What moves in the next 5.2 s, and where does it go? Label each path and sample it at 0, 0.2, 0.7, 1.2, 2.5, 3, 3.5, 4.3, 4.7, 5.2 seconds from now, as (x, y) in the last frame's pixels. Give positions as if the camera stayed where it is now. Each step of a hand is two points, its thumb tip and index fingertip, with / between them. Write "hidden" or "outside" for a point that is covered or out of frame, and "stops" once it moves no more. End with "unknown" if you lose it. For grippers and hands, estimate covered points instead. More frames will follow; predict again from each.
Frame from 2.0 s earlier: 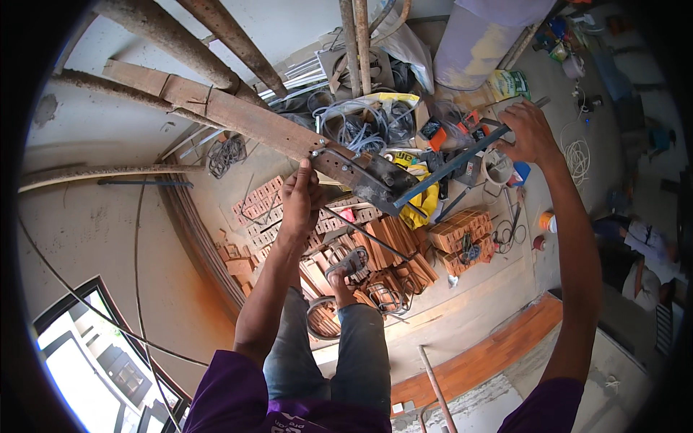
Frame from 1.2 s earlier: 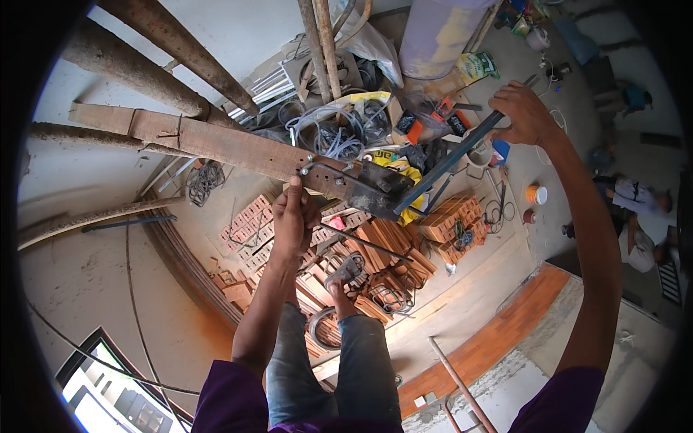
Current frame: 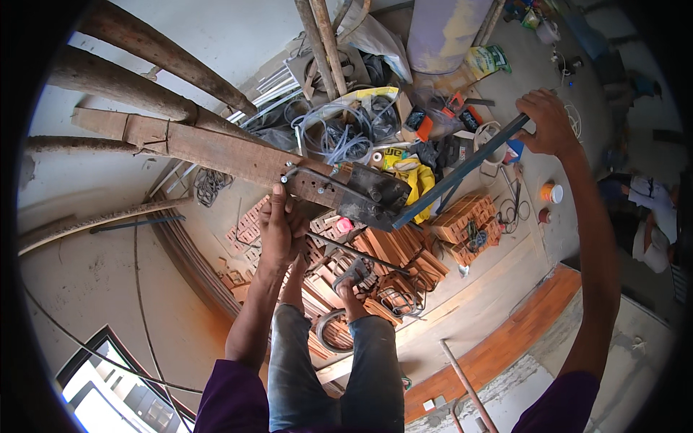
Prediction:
blue metal rebar bending wrench: (461, 170) (466, 177) (470, 173) (465, 165) (462, 204) (470, 192) (464, 210) (441, 263) (406, 283) (421, 275)
left hand: (274, 186)/(285, 212) (275, 184)/(285, 212) (279, 182)/(286, 212) (275, 193)/(278, 219) (270, 195)/(275, 224) (274, 192)/(276, 220) (270, 194)/(274, 221) (271, 190)/(277, 218) (267, 194)/(272, 222) (276, 190)/(278, 219)
right hand: (518, 137)/(524, 109) (527, 149)/(536, 122) (528, 148)/(538, 120) (522, 135)/(533, 112) (526, 189)/(534, 172) (532, 174)/(546, 156) (525, 198)/(536, 184) (484, 289)/(501, 298) (440, 320)/(449, 332) (456, 312)/(470, 320)

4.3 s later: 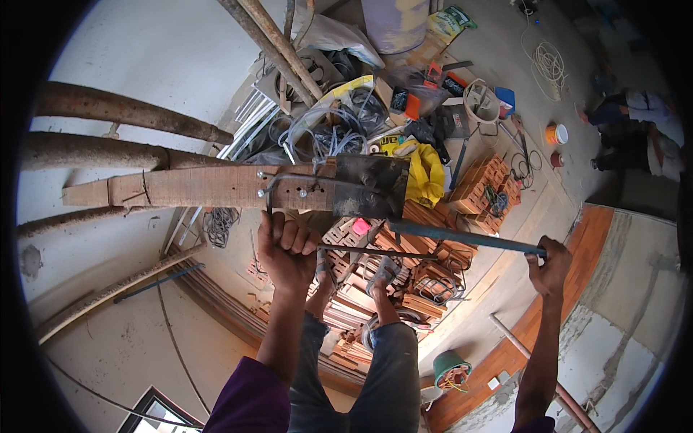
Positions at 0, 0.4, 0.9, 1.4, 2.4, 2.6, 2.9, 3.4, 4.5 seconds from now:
blue metal rebar bending wrench: (468, 237) (436, 269) (450, 256) (504, 212) (573, 185) (607, 200) (633, 216) (511, 117) (500, 104)
bent steel rod: (357, 249) (350, 251) (361, 247) (359, 247) (328, 248) (304, 270) (336, 235) (362, 180) (351, 180)
left hand: (259, 211)/(274, 238) (257, 216)/(271, 244) (265, 209)/(275, 239) (265, 212)/(276, 221) (237, 203)/(246, 212) (188, 220)/(214, 229) (214, 255)/(244, 256) (284, 222)/(283, 206) (271, 209)/(281, 227)
right hand: (521, 252)/(541, 257) (483, 299)/(496, 309) (497, 285)/(514, 290) (451, 272)/(444, 265) (441, 252)/(451, 273) (451, 272)/(464, 297) (495, 257)/(492, 290) (464, 183)/(462, 211) (453, 178)/(454, 207)

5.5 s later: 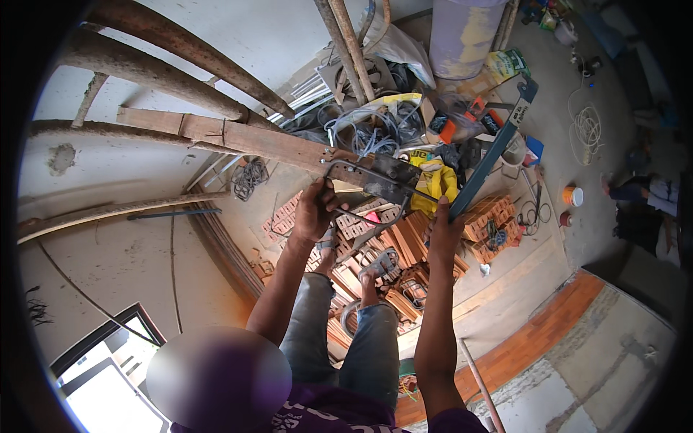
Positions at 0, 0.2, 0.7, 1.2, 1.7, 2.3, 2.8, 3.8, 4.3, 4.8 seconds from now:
blue metal rebar bending wrench: (493, 155) (496, 158) (499, 159) (499, 159) (485, 145) (526, 213) (548, 213) (451, 176) (503, 220) (478, 181)
bent steel rod: (384, 178) (382, 177) (381, 176) (379, 178) (379, 176) (354, 168) (376, 174) (376, 177) (381, 180) (383, 178)
left hand: (319, 178)/(328, 185) (320, 178)/(329, 184) (321, 179)/(329, 187) (320, 180)/(322, 197) (317, 173)/(317, 189) (291, 164)/(291, 181) (311, 169)/(311, 186) (319, 167)/(316, 186) (312, 170)/(315, 187) (317, 166)/(317, 187)
right hand: (444, 196)/(440, 216) (446, 196)/(440, 217) (448, 196)/(442, 216) (449, 195)/(444, 214) (441, 193)/(439, 215) (490, 250)/(475, 261) (517, 246)/(492, 251) (396, 215)/(399, 223) (469, 254)/(458, 259) (518, 182)/(532, 174)

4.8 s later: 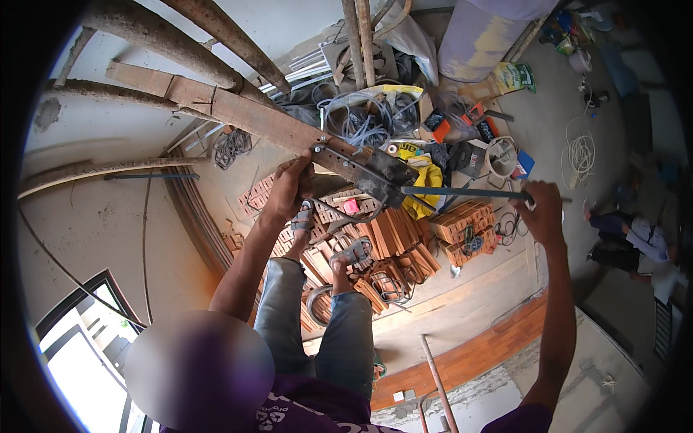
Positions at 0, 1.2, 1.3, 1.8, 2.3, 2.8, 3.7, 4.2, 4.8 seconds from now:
blue metal rebar bending wrench: (471, 193) (441, 157) (440, 158) (442, 158) (450, 151) (452, 151) (463, 152) (472, 230) (426, 241)
left hand: (306, 151)/(303, 173) (303, 153)/(297, 175) (302, 152)/(296, 175) (305, 152)/(300, 173) (306, 151)/(304, 172) (306, 152)/(303, 173) (307, 162)/(287, 155) (317, 159)/(331, 131) (307, 167)/(309, 155)
right hand: (511, 202)/(526, 197) (485, 132)/(485, 104) (482, 133)/(485, 105) (482, 139)/(490, 111) (501, 126)/(501, 102) (501, 128)/(502, 103) (516, 108)/(528, 105) (423, 275)/(431, 293) (368, 289)/(368, 303)

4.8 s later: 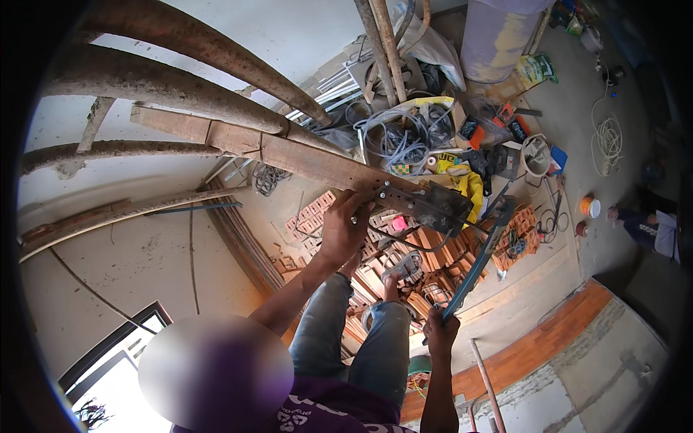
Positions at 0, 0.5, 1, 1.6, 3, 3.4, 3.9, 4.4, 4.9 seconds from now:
blue metal rebar bending wrench: (481, 260) (448, 258) (439, 254) (439, 241) (427, 202) (467, 195) (507, 214) (478, 252) (489, 232)
bent steel rod: (428, 205) (414, 199) (408, 194) (412, 197) (412, 199) (423, 210) (434, 207) (442, 216) (446, 216)
left hand: (369, 204)/(370, 193) (382, 194)/(394, 174) (382, 197)/(393, 178) (383, 200)/(396, 180) (380, 197)/(391, 180) (380, 196)/(392, 179) (379, 196)/(389, 176) (408, 207)/(411, 189) (411, 203)/(417, 191)
right hand: (430, 309)/(430, 322) (414, 309)/(423, 328) (417, 309)/(424, 323) (411, 305)/(415, 303) (402, 289)/(409, 264) (409, 305)/(426, 268) (455, 294)/(472, 272) (443, 314)/(444, 316) (460, 290)/(462, 289)

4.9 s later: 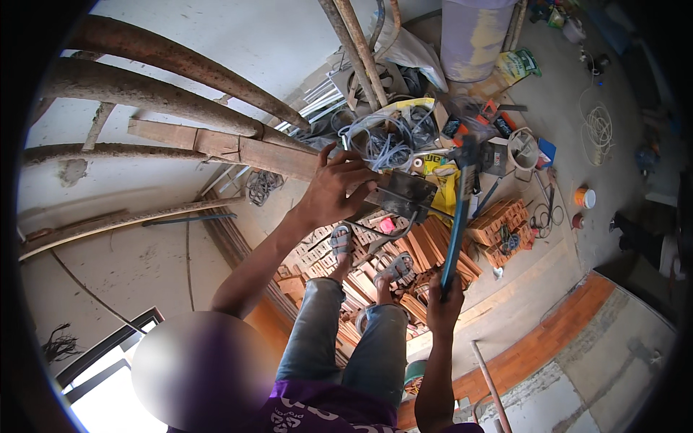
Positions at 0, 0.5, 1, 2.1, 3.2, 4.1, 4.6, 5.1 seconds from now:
blue metal rebar bending wrench: (460, 216) (501, 173) (446, 210) (445, 187) (388, 184) (431, 223) (425, 244) (465, 273)
bent steel rod: (407, 199) (396, 193) (393, 191) (401, 196) (411, 199) (404, 196) (379, 190) (405, 194)
left hand: (371, 190)/(375, 178) (342, 189)/(345, 160) (370, 211)/(360, 176) (375, 195)/(380, 179) (372, 193)/(378, 180) (375, 198)/(369, 187) (374, 194)/(371, 188) (375, 192)/(371, 189)
right hand: (434, 278)/(438, 278) (463, 217)/(466, 215) (415, 276)/(418, 279) (402, 283)/(419, 249) (397, 271)/(404, 240) (416, 283)/(420, 286) (429, 289)/(433, 286) (442, 293)/(446, 291)

